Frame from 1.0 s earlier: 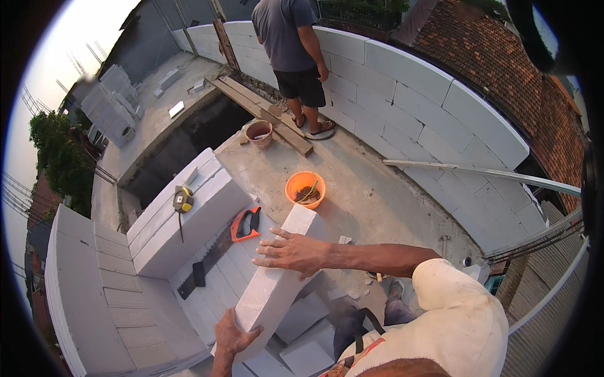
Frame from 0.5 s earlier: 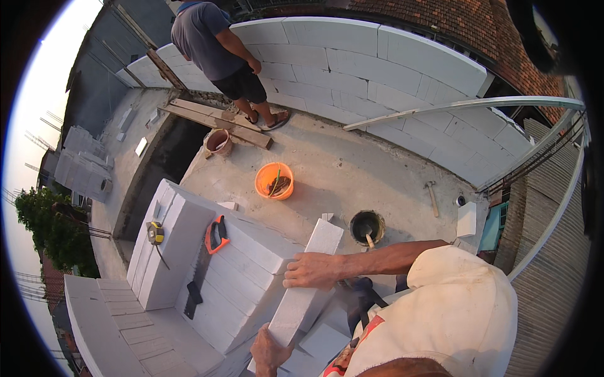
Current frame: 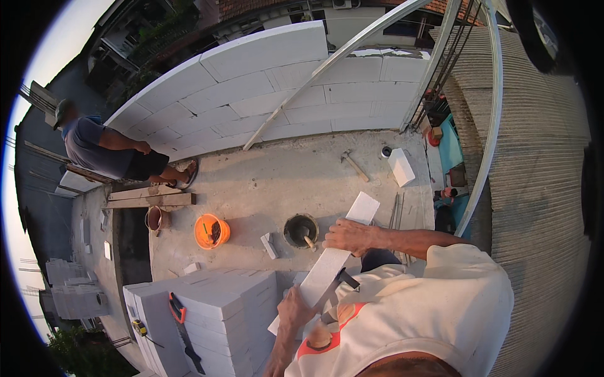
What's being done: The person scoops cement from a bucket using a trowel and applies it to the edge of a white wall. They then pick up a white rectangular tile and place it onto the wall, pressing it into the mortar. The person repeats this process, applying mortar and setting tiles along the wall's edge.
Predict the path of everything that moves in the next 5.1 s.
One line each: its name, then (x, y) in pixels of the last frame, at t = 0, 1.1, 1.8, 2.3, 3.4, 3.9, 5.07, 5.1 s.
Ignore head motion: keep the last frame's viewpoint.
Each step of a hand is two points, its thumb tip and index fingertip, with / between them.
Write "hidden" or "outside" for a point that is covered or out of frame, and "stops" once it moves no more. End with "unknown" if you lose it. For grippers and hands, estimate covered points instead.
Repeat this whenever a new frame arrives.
long white concrete block: (327, 267) (314, 135) outside outside (377, 23) (391, 30) (398, 42) (397, 42)
left hand: (321, 305)/(298, 286) (285, 169)/(270, 147) outside outside (359, 13)/(358, 7) (365, 29)/(365, 23) (360, 36)/(362, 28) (361, 37)/(362, 28)
right hand: (353, 248)/(331, 245) (330, 138)/(296, 129) outside (427, 34)/(422, 24) (414, 33)/(407, 16) (412, 32)/(403, 16) (404, 51)/(419, 63) (404, 51)/(419, 63)

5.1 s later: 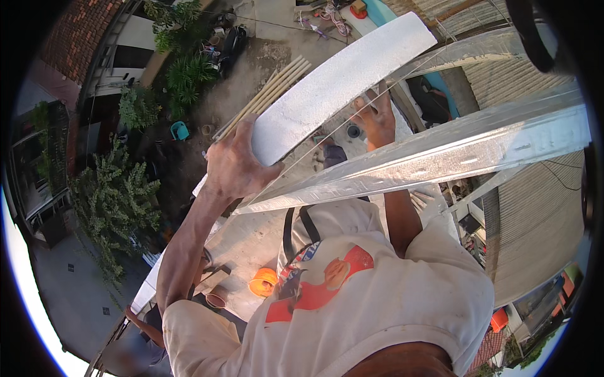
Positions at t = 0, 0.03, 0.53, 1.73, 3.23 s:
long white concrete block: (335, 87) (335, 91) (319, 97) (306, 122) (286, 124)
left hand: (274, 163)/(252, 117) (274, 164)/(252, 117) (263, 175)/(251, 125) (257, 187)/(244, 157) (323, 251)/(323, 233)
right hand: (356, 102)/(379, 82) (357, 103)/(380, 82) (393, 89)/(385, 74) (380, 100)/(385, 86) (363, 249)/(365, 244)

